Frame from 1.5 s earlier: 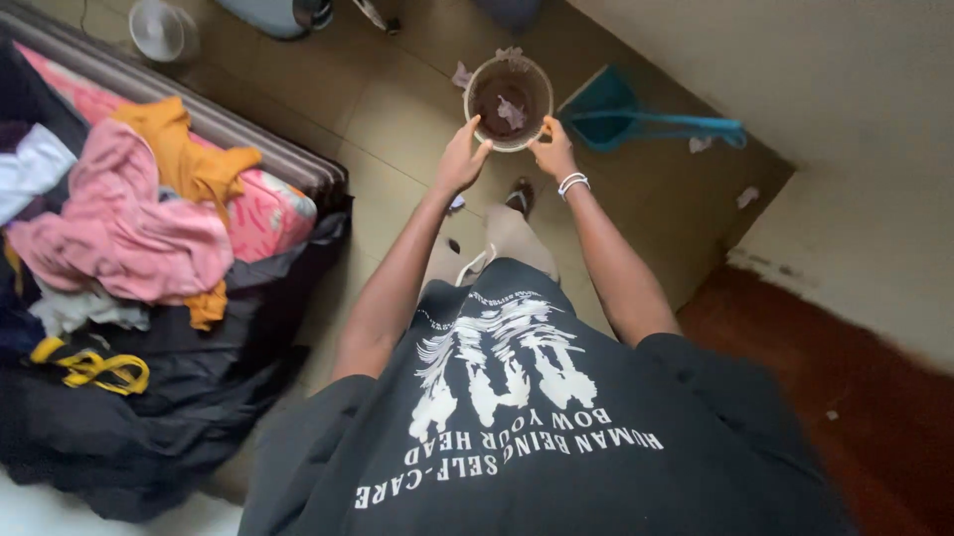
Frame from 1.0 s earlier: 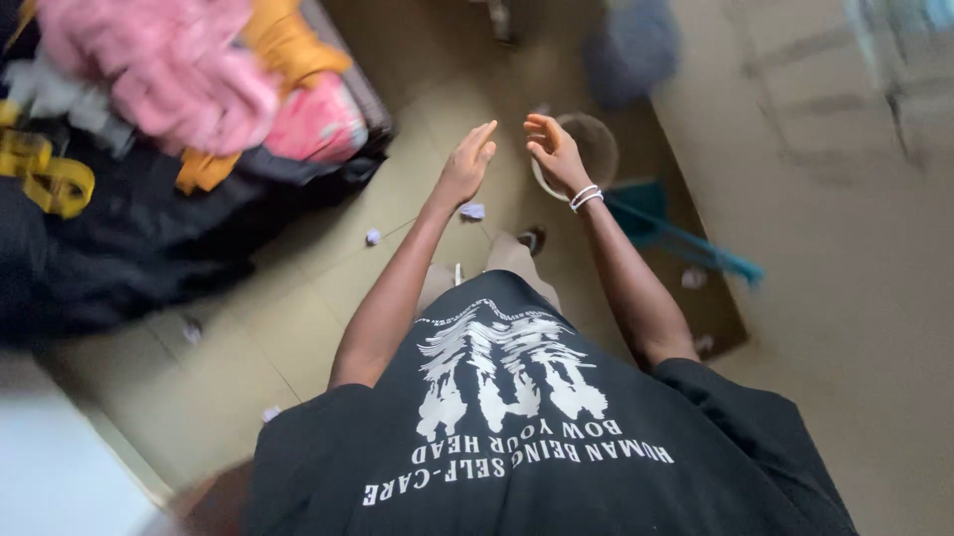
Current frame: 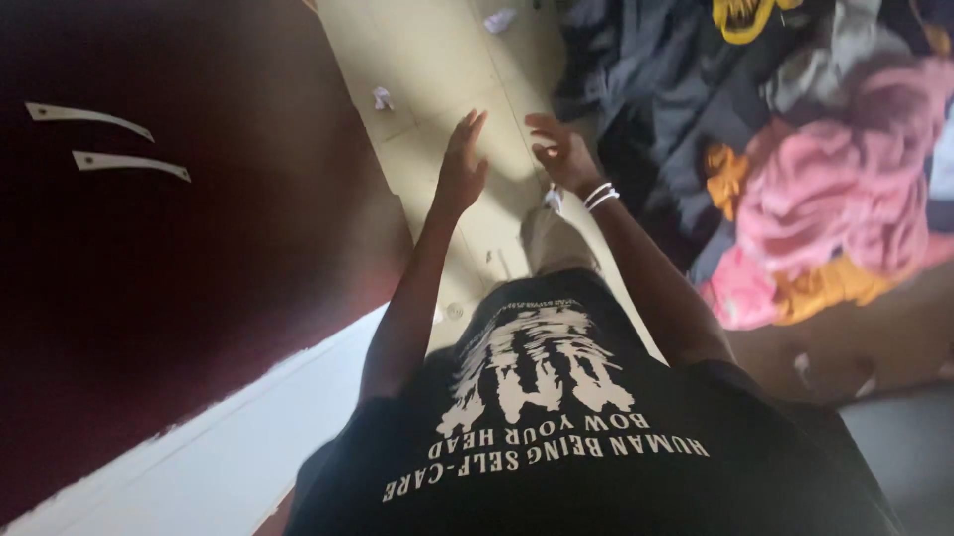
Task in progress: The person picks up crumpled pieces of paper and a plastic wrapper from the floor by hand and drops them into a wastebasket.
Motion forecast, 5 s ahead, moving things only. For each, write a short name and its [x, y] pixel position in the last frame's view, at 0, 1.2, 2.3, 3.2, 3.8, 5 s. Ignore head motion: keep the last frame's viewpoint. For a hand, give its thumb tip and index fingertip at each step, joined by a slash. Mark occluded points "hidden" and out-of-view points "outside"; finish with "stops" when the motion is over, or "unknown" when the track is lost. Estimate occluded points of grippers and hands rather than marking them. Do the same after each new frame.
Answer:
left hand: [483, 160]/[482, 112] outside outside outside outside outside
right hand: [535, 147]/[528, 120] outside outside outside outside outside

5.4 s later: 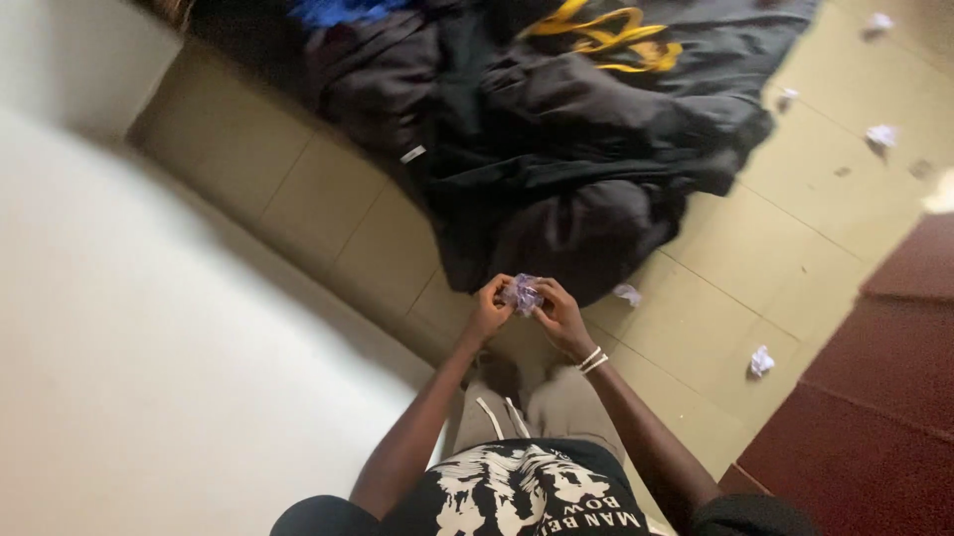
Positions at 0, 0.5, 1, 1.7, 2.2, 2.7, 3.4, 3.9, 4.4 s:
crumpled plastic wrapper: [523, 293] [707, 307] [833, 297] [946, 125] outside outside outside outside hidden
left hand: [521, 298]/[519, 287] [743, 317]/[744, 303] [922, 314]/[930, 296] outside outside outside outside outside outside
right hand: [533, 308]/[530, 289] [773, 330]/[781, 311] [944, 315]/outside outside outside outside outside outside outside

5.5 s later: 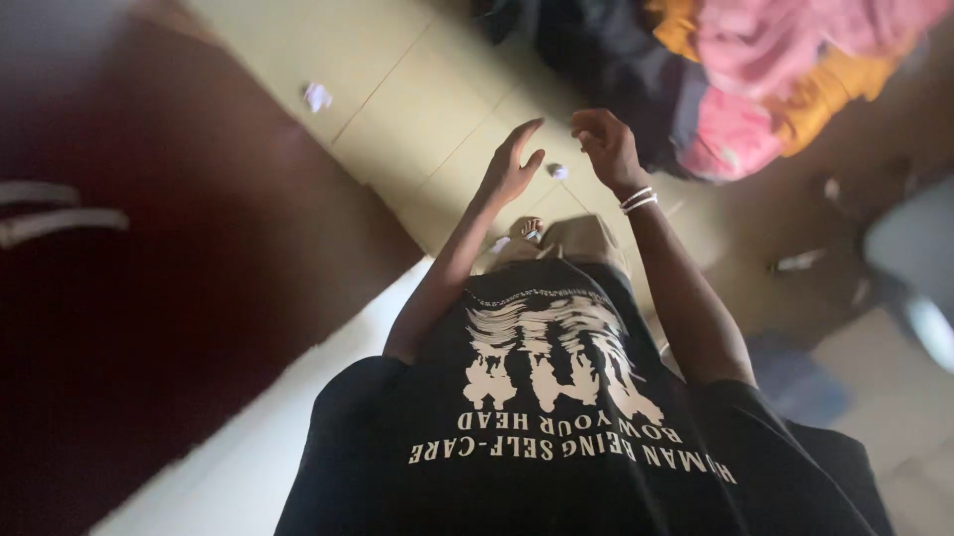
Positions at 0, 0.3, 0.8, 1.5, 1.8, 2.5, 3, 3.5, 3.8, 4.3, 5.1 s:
crumpled white paper: outside outside outside outside outside outside outside outside outside outside [649, 249]
left hand: [542, 153]/[539, 118] [460, 126]/[442, 94] [431, 10]/outside outside outside [402, 7]/outside outside outside outside outside [655, 247]/[663, 248]
right hand: [582, 133]/[579, 116] [496, 84]/[486, 69] outside outside outside [416, 7]/outside outside outside outside outside [651, 260]/[657, 261]

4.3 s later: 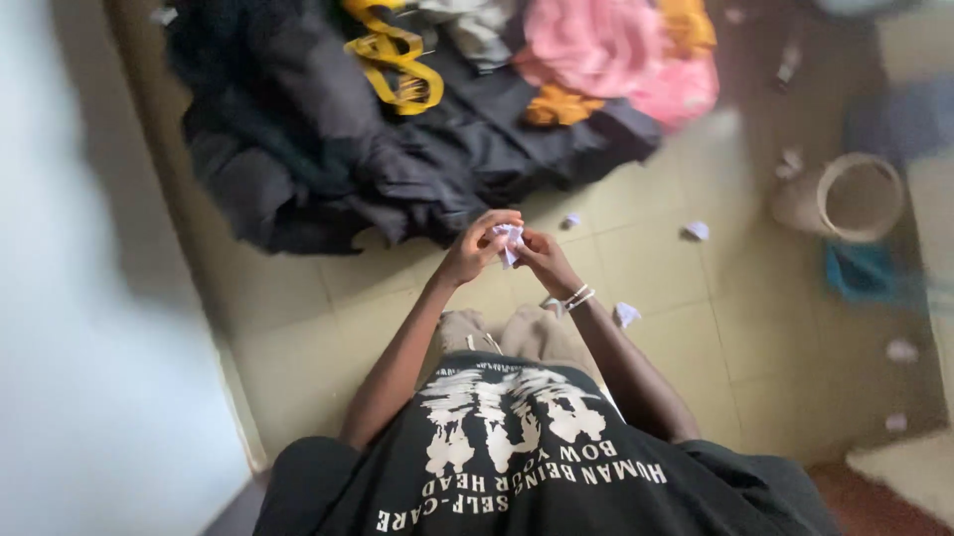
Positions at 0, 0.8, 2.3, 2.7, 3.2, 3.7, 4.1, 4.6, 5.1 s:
crumpled white paper: [508, 241] [795, 229] outside outside hidden hidden hidden hidden hidden
left hand: [504, 237]/[516, 222] [792, 223]/[792, 214] outside outside outside [843, 116]/[850, 83] [690, 233]/[672, 215] [594, 339]/[564, 342] [488, 408]/[465, 424]
right hand: [512, 241]/[501, 237] [812, 234]/[810, 227] outside outside outside [926, 81]/[919, 64] [735, 161]/[714, 155] [581, 303]/[561, 307] [464, 381]/[450, 394]

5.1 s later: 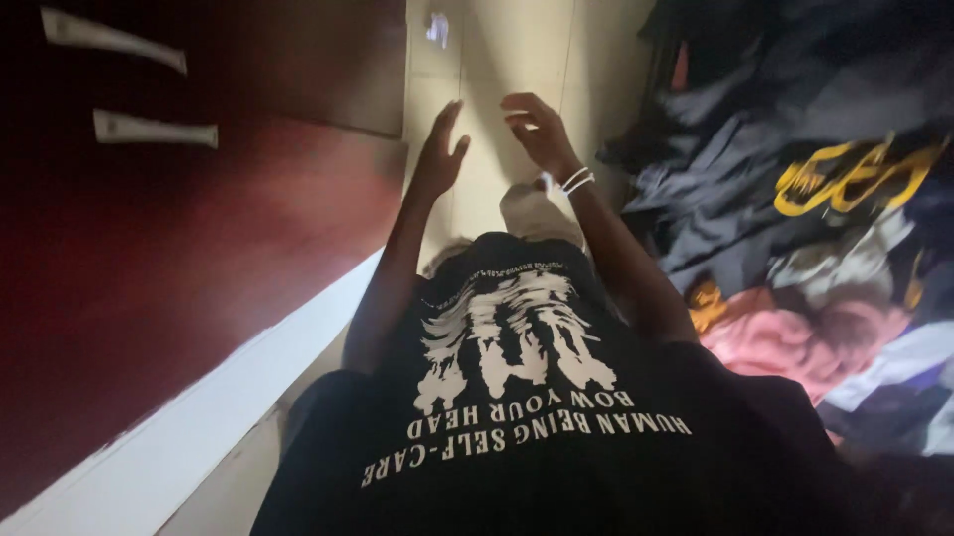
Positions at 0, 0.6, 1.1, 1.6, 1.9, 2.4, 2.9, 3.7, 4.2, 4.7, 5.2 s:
crumpled white paper: [437, 28] [437, 28] [437, 28] [437, 28] [462, 15] outside outside [649, 128] [561, 386] [516, 462] outside
left hand: [467, 143]/[458, 107] [431, 46]/[410, 10] [434, 24]/outside outside outside outside outside [651, 137]/[669, 141] [553, 356]/[573, 400] [522, 439]/[525, 474] [552, 508]/outside
right hand: [511, 128]/[505, 106] [486, 34]/[477, 9] [472, 23]/[474, 6] outside [460, 11]/outside outside outside [659, 155]/[662, 136] [559, 363]/[567, 361] [508, 440]/[512, 443] [527, 512]/[525, 517]

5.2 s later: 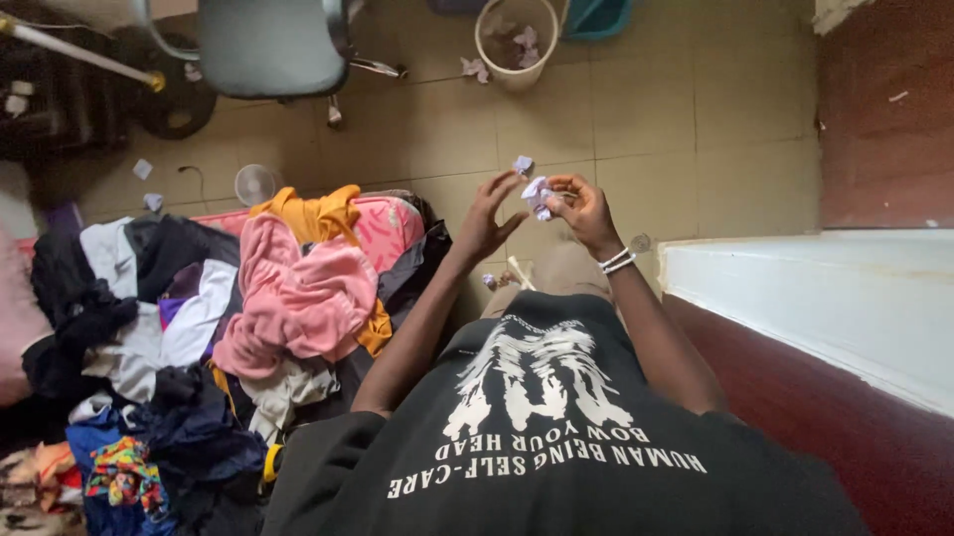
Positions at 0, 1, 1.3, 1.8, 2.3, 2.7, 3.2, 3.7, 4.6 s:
crumpled white paper: [540, 197] outside hidden hidden hidden hidden hidden hidden hidden
crumpled white paper: [608, 246] [608, 246] [608, 246] [608, 246] [608, 246] [608, 246] [608, 246] [608, 246] [573, 218]
left hand: [526, 218]/[522, 179] outside outside outside [620, 118]/[666, 108] [599, 132]/[643, 129] [577, 200]/[614, 183] [570, 238]/[591, 223] [565, 232]/[566, 221]
right hand: [550, 200]/[549, 183] [541, 19]/[550, 3] outside outside [630, 165]/[651, 171] [584, 193]/[591, 188] [597, 232]/[604, 235] [596, 251]/[601, 255] [572, 226]/[580, 224]

